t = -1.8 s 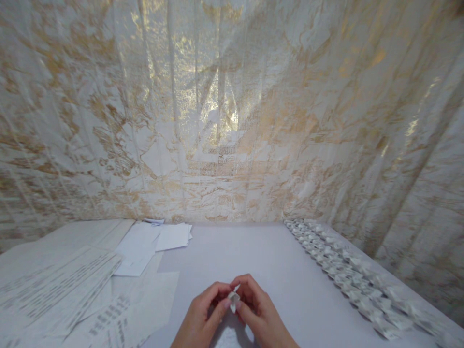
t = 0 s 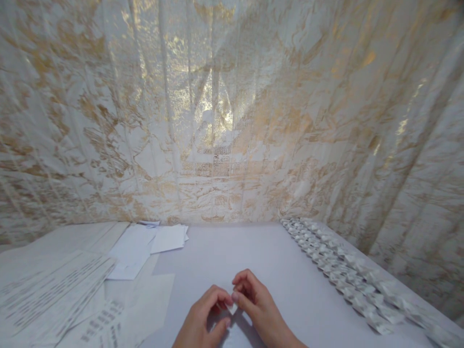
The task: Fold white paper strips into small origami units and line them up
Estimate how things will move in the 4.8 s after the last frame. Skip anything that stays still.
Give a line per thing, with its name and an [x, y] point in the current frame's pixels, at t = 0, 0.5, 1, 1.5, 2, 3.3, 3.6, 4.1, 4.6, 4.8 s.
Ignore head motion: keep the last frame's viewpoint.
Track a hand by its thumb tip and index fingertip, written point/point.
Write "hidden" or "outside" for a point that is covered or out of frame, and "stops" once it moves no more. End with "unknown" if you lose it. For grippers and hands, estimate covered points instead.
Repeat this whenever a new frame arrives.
small white folded paper unit: [232, 306] [228, 304] [225, 314] [232, 299] [226, 306] [229, 308] [226, 300] [228, 306] [226, 296] [224, 292]
left hand: [227, 321]/[230, 312] [228, 301]/[225, 308] [229, 302]/[223, 295] [231, 302]/[225, 308] [227, 293]/[220, 316] [230, 300]/[222, 321] [229, 300]/[224, 313] [227, 304]/[225, 308] [222, 293]/[220, 299] [219, 290]/[215, 297]
right hand: [231, 292]/[233, 291] [225, 300]/[229, 309] [229, 308]/[230, 299] [229, 298]/[236, 301] [233, 309]/[226, 312] [230, 306]/[229, 295] [232, 297]/[232, 299] [226, 305]/[227, 307] [233, 289]/[234, 296] [235, 287]/[233, 294]

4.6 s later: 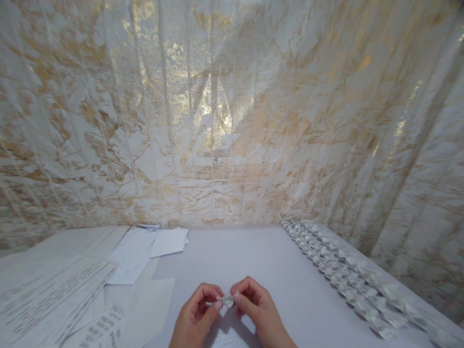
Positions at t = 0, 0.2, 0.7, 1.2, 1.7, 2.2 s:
small white folded paper unit: [226, 301] [224, 296] [229, 309] [226, 308] [229, 304] [227, 310]
left hand: [222, 297]/[220, 304] [219, 295]/[215, 302] [229, 308]/[227, 317] [223, 299]/[221, 318] [225, 305]/[227, 304] [218, 313]/[222, 300]
right hand: [233, 293]/[234, 300] [235, 292]/[233, 298] [222, 310]/[229, 318] [226, 303]/[224, 316] [234, 300]/[232, 299] [239, 318]/[227, 299]

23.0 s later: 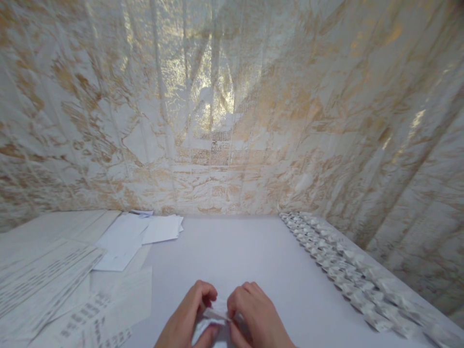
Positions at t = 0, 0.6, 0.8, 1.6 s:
white paper strip: [217, 316] [220, 318] [220, 316] [222, 308]
left hand: [211, 325]/[216, 304] [211, 321]/[210, 326] [210, 314]/[210, 324] [207, 317]/[216, 319]
right hand: [234, 321]/[227, 321] [230, 318]/[230, 319] [230, 312]/[230, 314] [236, 315]/[229, 300]

